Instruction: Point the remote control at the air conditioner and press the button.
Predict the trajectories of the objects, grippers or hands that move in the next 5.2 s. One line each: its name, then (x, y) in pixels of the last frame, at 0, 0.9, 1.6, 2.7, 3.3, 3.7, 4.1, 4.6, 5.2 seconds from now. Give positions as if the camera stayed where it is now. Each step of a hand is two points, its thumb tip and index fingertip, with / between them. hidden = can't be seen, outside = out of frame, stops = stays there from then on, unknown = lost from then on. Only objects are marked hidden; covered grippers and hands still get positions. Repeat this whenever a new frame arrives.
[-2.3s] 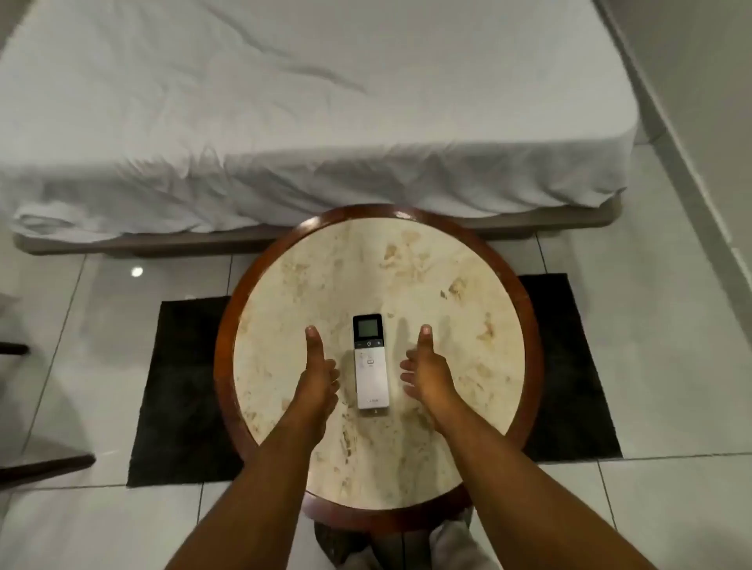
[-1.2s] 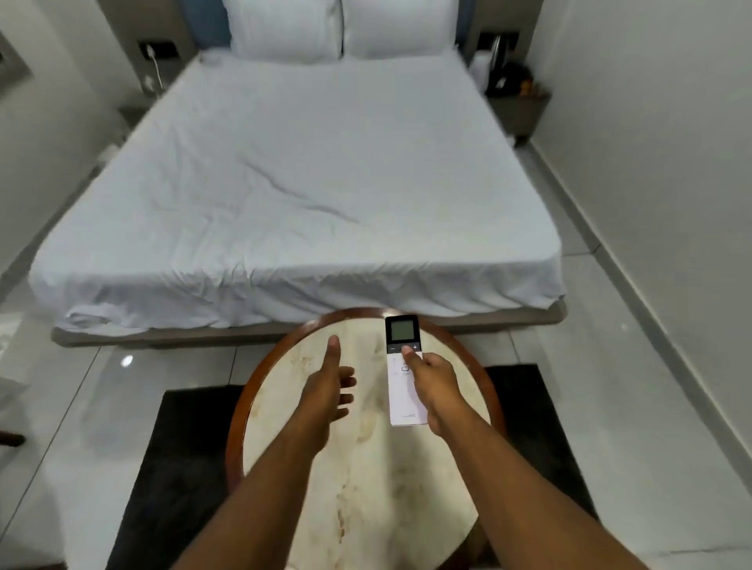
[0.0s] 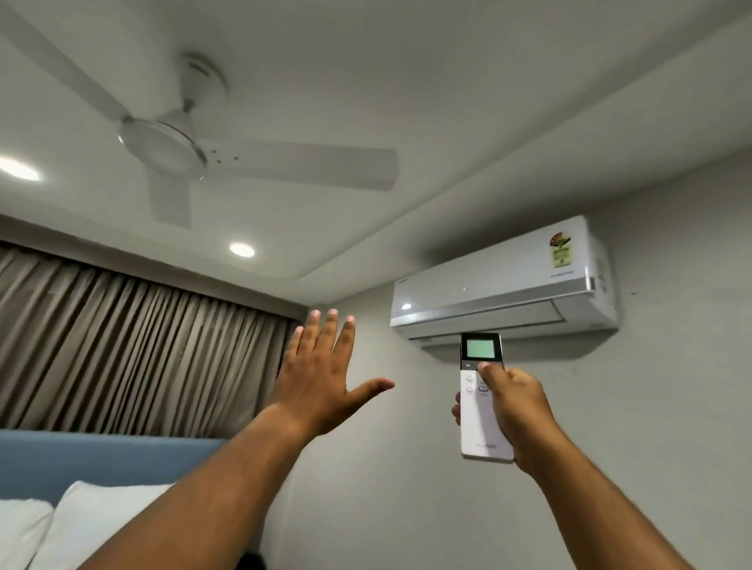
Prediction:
white and black remote control: (484, 396) (534, 373) (555, 365) (526, 378) (526, 383) (522, 384) (519, 384) (517, 388) (509, 396)
left hand: (388, 381)/(345, 311) (447, 375)/(396, 299) (463, 368)/(411, 294) (445, 376)/(399, 302) (449, 378)/(403, 303) (446, 377)/(399, 302) (438, 377)/(387, 303) (437, 382)/(385, 310) (434, 388)/(383, 315)
right hand: (484, 368)/(476, 383) (529, 341)/(520, 355) (542, 346)/(534, 349) (521, 359)/(510, 361) (521, 364)/(510, 368) (517, 365)/(507, 369) (514, 367)/(506, 369) (514, 371)/(506, 372) (507, 378)/(498, 380)

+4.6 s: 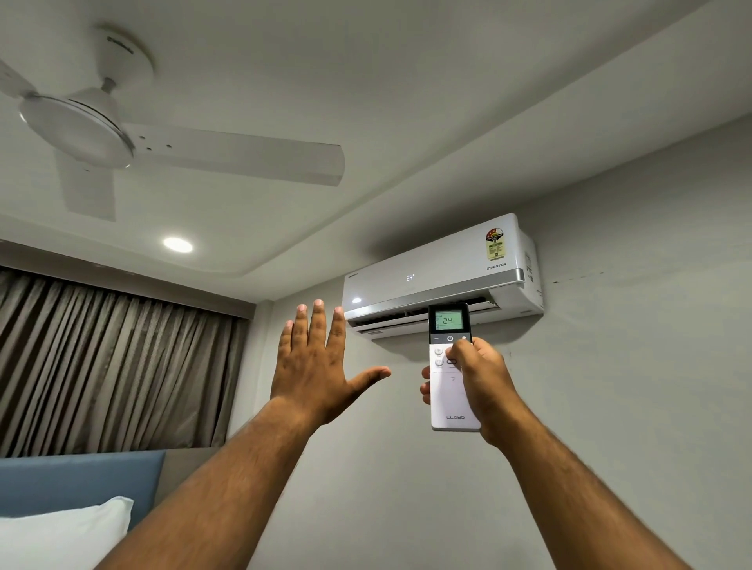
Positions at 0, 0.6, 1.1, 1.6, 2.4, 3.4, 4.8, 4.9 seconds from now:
white and black remote control: (452, 367) (446, 374) (453, 378) (454, 381) (459, 379) (453, 380) stops
left hand: (383, 367)/(332, 302) (380, 372)/(331, 307) (387, 373)/(338, 308) (390, 372)/(342, 307) (395, 376)/(347, 309) (388, 376)/(335, 309) (379, 380)/(328, 312) (377, 380)/(328, 312)
right hand: (451, 353)/(444, 355) (446, 360)/(438, 362) (452, 364)/(444, 367) (453, 367)/(445, 370) (458, 365)/(449, 367) (453, 366)/(443, 367) stops

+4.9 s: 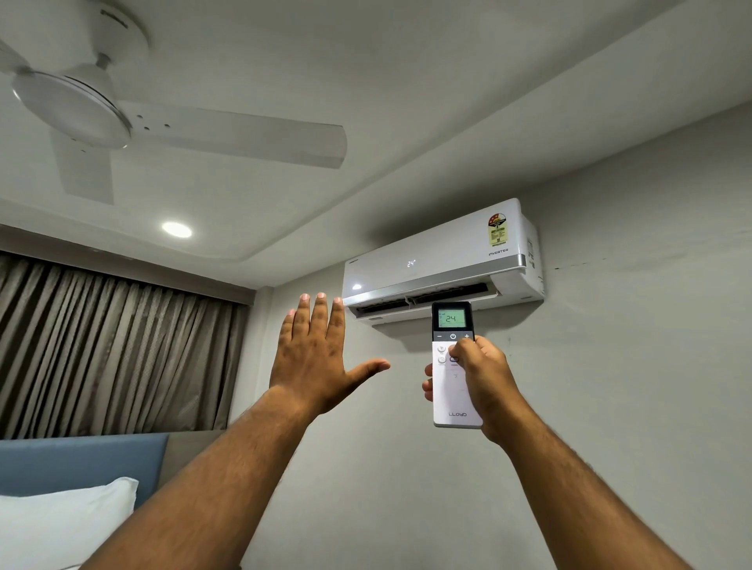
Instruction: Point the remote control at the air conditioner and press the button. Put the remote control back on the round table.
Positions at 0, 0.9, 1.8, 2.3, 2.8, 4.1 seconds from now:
white and black remote control: (456, 364) (460, 366) (452, 384) (334, 398) outside hidden
left hand: (382, 359)/(332, 294) (387, 359)/(337, 291) (378, 350)/(330, 314) (294, 384)/(299, 397) outside unknown
right hand: (454, 351)/(445, 351) (459, 353)/(451, 355) (457, 357)/(447, 374) (339, 372)/(324, 385) outside unknown

